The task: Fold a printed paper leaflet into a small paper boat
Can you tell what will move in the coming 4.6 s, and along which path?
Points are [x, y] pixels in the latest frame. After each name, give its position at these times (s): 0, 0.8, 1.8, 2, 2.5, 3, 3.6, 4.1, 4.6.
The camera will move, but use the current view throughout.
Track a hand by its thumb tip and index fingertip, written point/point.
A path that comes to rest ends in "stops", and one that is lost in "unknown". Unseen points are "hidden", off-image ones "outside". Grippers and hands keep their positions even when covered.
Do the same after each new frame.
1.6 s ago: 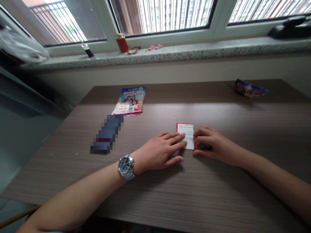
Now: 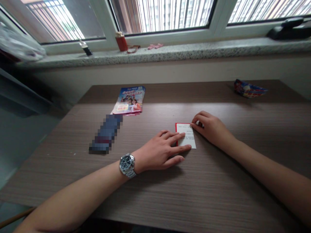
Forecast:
left hand: [183, 159]/[192, 148] [177, 147]/[183, 145] [180, 152]/[187, 146] [180, 152]/[187, 146] [180, 153]/[187, 146] [180, 154]/[187, 147] [179, 153]/[187, 147] [180, 153]/[188, 141] [180, 149]/[186, 135]
right hand: [192, 124]/[194, 127] [191, 125]/[193, 126] [195, 138]/[196, 138] [196, 145]/[198, 146] [197, 137]/[198, 138] [192, 124]/[194, 126] [192, 122]/[194, 124] [193, 135]/[188, 130] [191, 139]/[183, 132]

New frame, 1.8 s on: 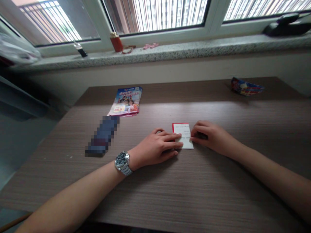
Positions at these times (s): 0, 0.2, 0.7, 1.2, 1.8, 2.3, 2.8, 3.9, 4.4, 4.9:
left hand: [177, 153]/[184, 147] [177, 153]/[184, 146] [177, 153]/[184, 147] [177, 154]/[184, 147] [176, 154]/[183, 147] [177, 153]/[185, 142] [177, 150]/[183, 136] [173, 142]/[176, 132] [172, 142]/[175, 132] [168, 134]/[170, 130]
right hand: [192, 138]/[193, 138] [193, 145]/[195, 146] [194, 137]/[195, 138] [189, 124]/[191, 126] [189, 122]/[191, 124] [190, 135]/[185, 131] [188, 139]/[180, 133] [188, 146]/[182, 139] [192, 138]/[187, 137] [193, 137]/[196, 129]

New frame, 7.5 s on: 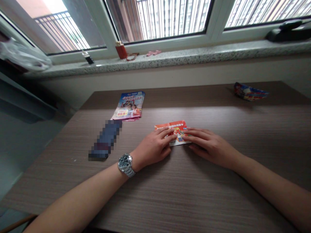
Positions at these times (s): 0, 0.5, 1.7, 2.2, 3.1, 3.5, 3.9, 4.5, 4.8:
folded red and white paper leaflet: [173, 133] [176, 136] [181, 139] stops
left hand: [169, 146]/[178, 138] [175, 148]/[181, 138] [179, 158]/[189, 150] [180, 158]/[190, 148] [180, 159]/[190, 150] [180, 159]/[189, 150] [180, 160]/[188, 150] [181, 164]/[189, 150] [181, 165]/[189, 151]
right hand: [193, 147]/[182, 139] [194, 148]/[187, 145] [189, 139]/[188, 137] [191, 145]/[184, 141] [194, 149]/[184, 140] [194, 150]/[184, 140] [194, 150]/[184, 140] [195, 152]/[184, 141] [196, 154]/[184, 141]

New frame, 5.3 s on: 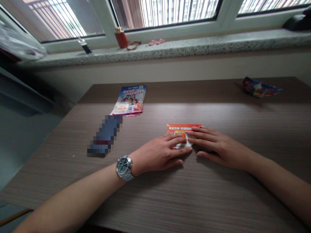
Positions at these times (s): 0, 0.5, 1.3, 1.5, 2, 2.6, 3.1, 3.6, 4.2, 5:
left hand: [183, 164]/[192, 150] [182, 163]/[191, 149] [179, 166]/[189, 153] [179, 165]/[189, 153] [180, 165]/[188, 153] [180, 165]/[189, 150] [179, 167]/[189, 154] [181, 164]/[190, 152] [182, 164]/[191, 149] [183, 165]/[192, 143]

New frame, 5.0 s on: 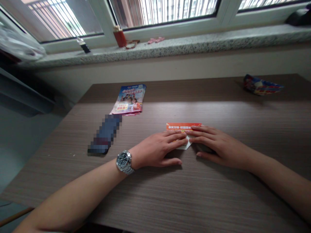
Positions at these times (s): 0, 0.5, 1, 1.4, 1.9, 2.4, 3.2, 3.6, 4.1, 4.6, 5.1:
left hand: [182, 164]/[192, 142] [183, 164]/[192, 145] [187, 166]/[191, 145] [190, 168]/[193, 145] [190, 168]/[192, 145] [190, 168]/[192, 144] [184, 152]/[192, 142] [185, 152]/[190, 141] [184, 152]/[191, 141] [184, 153]/[190, 141] [186, 158]/[191, 143]
right hand: [199, 153]/[189, 142] [200, 150]/[191, 142] [200, 144]/[192, 140] [198, 138]/[199, 140] [199, 132]/[202, 134] [203, 128]/[206, 129] [196, 139]/[200, 142] [194, 144]/[198, 146] [194, 145]/[197, 147] [193, 150]/[197, 152] [195, 142]/[198, 144]

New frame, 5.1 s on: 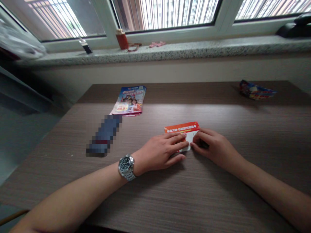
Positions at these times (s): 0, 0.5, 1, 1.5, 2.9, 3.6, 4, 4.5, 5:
left hand: [185, 159]/[190, 145] [186, 162]/[192, 147] [185, 165]/[192, 150] [184, 165]/[193, 150] [177, 151]/[179, 148] [173, 149]/[176, 147] [176, 144]/[175, 145] [178, 138]/[179, 133] [178, 141]/[178, 135]
right hand: [194, 143]/[196, 145] [202, 129]/[206, 132] [202, 130]/[205, 133] [197, 146]/[190, 138] [196, 155]/[184, 149] [197, 159]/[184, 150] [196, 160]/[183, 151] [195, 159]/[183, 147] [194, 159]/[181, 148]

